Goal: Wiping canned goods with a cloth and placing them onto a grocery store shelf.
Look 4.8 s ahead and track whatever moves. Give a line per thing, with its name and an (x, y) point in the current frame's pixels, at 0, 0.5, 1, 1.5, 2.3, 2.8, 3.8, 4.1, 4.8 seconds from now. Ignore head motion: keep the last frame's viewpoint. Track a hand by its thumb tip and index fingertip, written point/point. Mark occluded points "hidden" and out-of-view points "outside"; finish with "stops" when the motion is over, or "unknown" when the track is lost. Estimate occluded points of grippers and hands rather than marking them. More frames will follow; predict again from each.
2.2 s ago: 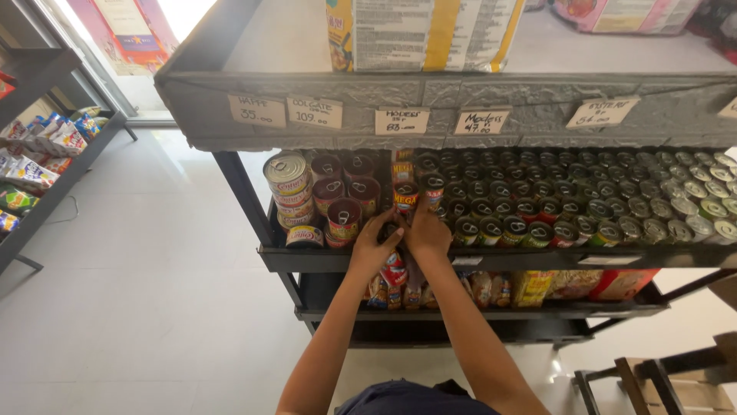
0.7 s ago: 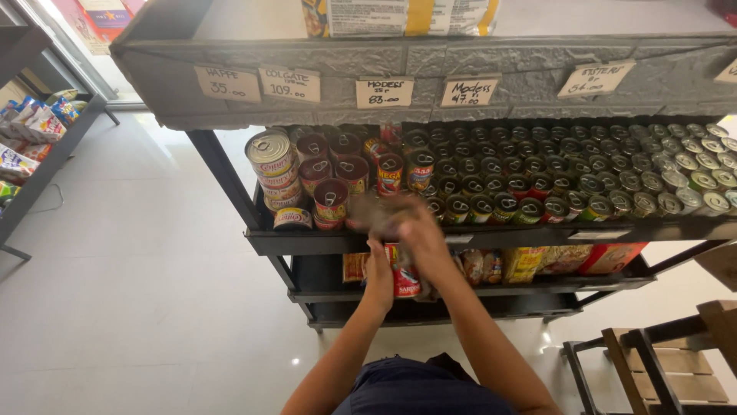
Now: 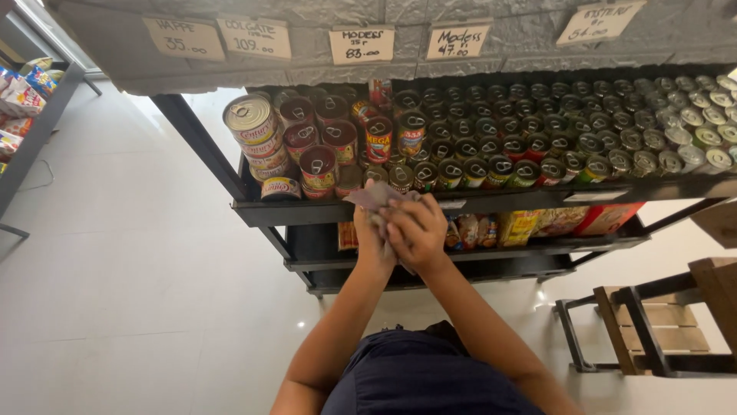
purple-grey cloth: (378, 205) (460, 284) (450, 227) (408, 206) (404, 207) (399, 197) (401, 259) (435, 239) (410, 222)
red Mega sardine can: (404, 242) (411, 239) (421, 179) (371, 158) (375, 161) (374, 153) (413, 235) (428, 266) (376, 162)
left hand: (364, 189)/(382, 192) (413, 208)/(409, 190) (357, 133)/(353, 127) (367, 103)/(350, 87) (379, 74)/(379, 62) (385, 74)/(381, 76) (434, 280)/(419, 248) (453, 286)/(434, 250) (403, 168)/(368, 146)
right hand: (386, 225)/(380, 216) (408, 250)/(408, 234) (410, 203)/(421, 157) (366, 182)/(386, 135) (369, 181)/(388, 136) (368, 172)/(383, 127) (404, 250)/(407, 250) (443, 218)/(435, 235) (398, 188)/(411, 168)

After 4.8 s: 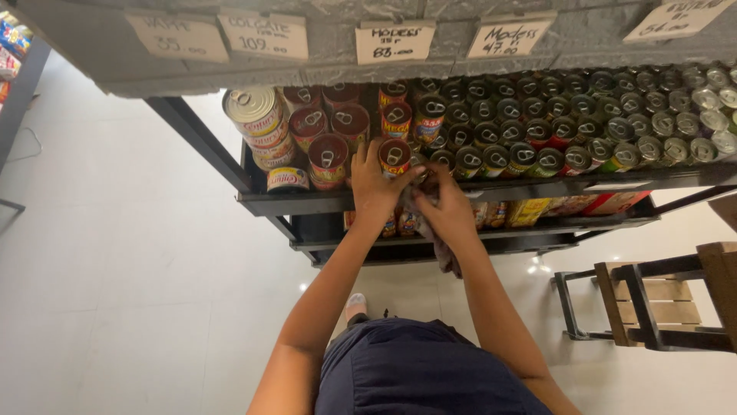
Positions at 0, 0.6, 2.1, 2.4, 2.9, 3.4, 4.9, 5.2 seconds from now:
purple-grey cloth: (428, 225) (419, 209) outside outside outside outside outside outside
red Mega sardine can: (394, 160) (399, 136) hidden hidden hidden hidden hidden hidden
left hand: (423, 169)/(384, 142) (401, 159)/(382, 128) outside outside outside outside outside outside
right hand: (416, 189)/(430, 166) (407, 169)/(419, 142) outside outside outside outside outside outside

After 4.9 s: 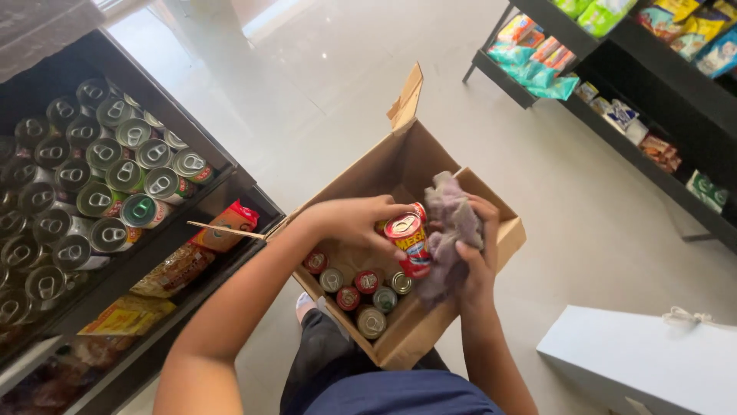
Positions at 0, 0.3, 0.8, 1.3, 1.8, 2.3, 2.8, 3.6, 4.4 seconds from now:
purple-grey cloth: (449, 234) (415, 251) (346, 410) outside outside outside outside outside outside
red Mega sardine can: (409, 242) (386, 263) (313, 407) outside outside outside outside outside outside
red Mega sardine can: (416, 212) (395, 225) (275, 345) outside outside outside outside outside outside
left hand: (392, 265)/(408, 220) (404, 283)/(406, 236) (291, 368)/(288, 326) outside outside outside outside outside outside
right hand: (463, 238)/(472, 206) (386, 318)/(399, 260) outside/(329, 348) outside outside outside outside outside outside

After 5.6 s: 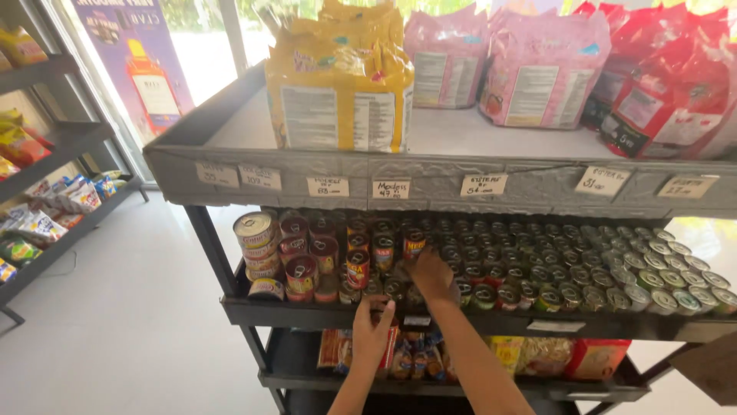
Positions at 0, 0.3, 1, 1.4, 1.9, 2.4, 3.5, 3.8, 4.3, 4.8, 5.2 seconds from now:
purple-grey cloth: (421, 294) (386, 305) (380, 387) (370, 390) outside (385, 364) (424, 382) (440, 370) (447, 382) (445, 355) (441, 360)
red Mega sardine can: (386, 340) (396, 355) outside outside (371, 413) (366, 401) (402, 347) (394, 358) (404, 350) (423, 376) (424, 305)
left hand: (393, 301)/(386, 298) (377, 299)/(381, 299) (344, 347)/(373, 335) (341, 367)/(371, 369) (374, 397)/(368, 388) (377, 381)/(346, 366) (400, 344)/(399, 329) (384, 331)/(397, 335) (398, 328)/(407, 322) (425, 355)/(412, 325) (429, 311)/(414, 284)
right hand: (401, 263)/(432, 249) (412, 286)/(409, 284) (390, 397)/(393, 383) (374, 397)/(376, 368) (403, 386)/(397, 385) (393, 363)/(386, 357) (411, 375)/(427, 344) (427, 373)/(437, 355) (443, 345)/(444, 352) (473, 316)/(466, 330) (419, 323)/(425, 290)

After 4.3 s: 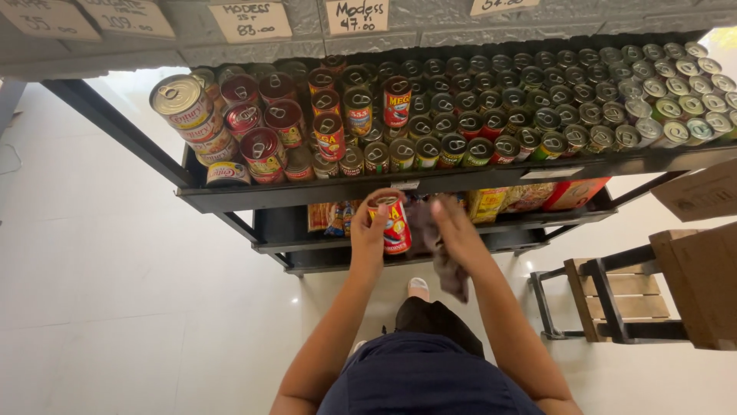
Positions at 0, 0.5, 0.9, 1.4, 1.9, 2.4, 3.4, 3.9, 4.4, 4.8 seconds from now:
purple-grey cloth: (438, 242) (435, 217) (433, 227) (412, 171) (425, 181) (464, 251) outside outside outside outside
red Mega sardine can: (393, 224) (414, 244) (413, 172) (401, 123) (397, 116) (397, 116) hidden hidden hidden hidden
left hand: (384, 203)/(394, 194) (416, 225)/(400, 194) (419, 181)/(400, 150) (390, 169)/(383, 168) (400, 178)/(391, 172) (463, 239)/(462, 234) outside outside outside outside
right hand: (433, 209)/(434, 214) (467, 176)/(458, 190) (408, 193)/(414, 154) (392, 135)/(420, 124) (416, 148)/(429, 132) (481, 253)/(481, 242) outside outside outside outside

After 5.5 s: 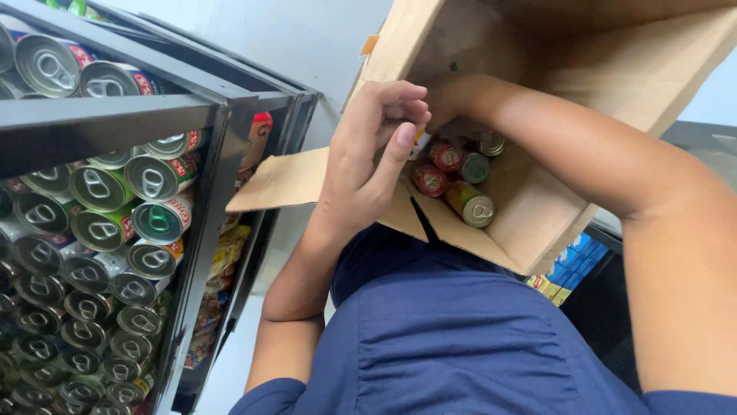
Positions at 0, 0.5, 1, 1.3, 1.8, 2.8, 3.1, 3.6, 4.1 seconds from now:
purple-grey cloth: (462, 91) (481, 63) (588, 122) (606, 134) (621, 142) (635, 147) (695, 167) (620, 366) outside
white and yellow can with green lid: (473, 167) (473, 167) (473, 167) (473, 167) (473, 167) (463, 179) (609, 272) outside outside
gold-lidded can with red and green label: (488, 143) (488, 143) (488, 143) (488, 143) hidden hidden (594, 204) (599, 365) outside
white can with silver lid: (418, 143) (435, 126) (451, 109) stops
left hand: (409, 123)/(416, 96) (419, 127)/(425, 96) (452, 155)/(453, 124) (463, 164)/(487, 128) (454, 170)/(465, 148) (463, 165)/(475, 139) (536, 250)/(589, 146) (553, 393)/(541, 332) (406, 399)/(371, 354)
right hand: (381, 114)/(373, 113) (415, 102)/(419, 99) (571, 87)/(573, 42) (631, 109)/(618, 104) (648, 119)/(647, 107) (659, 117)/(660, 107) outside (616, 359)/(604, 293) outside/(452, 411)

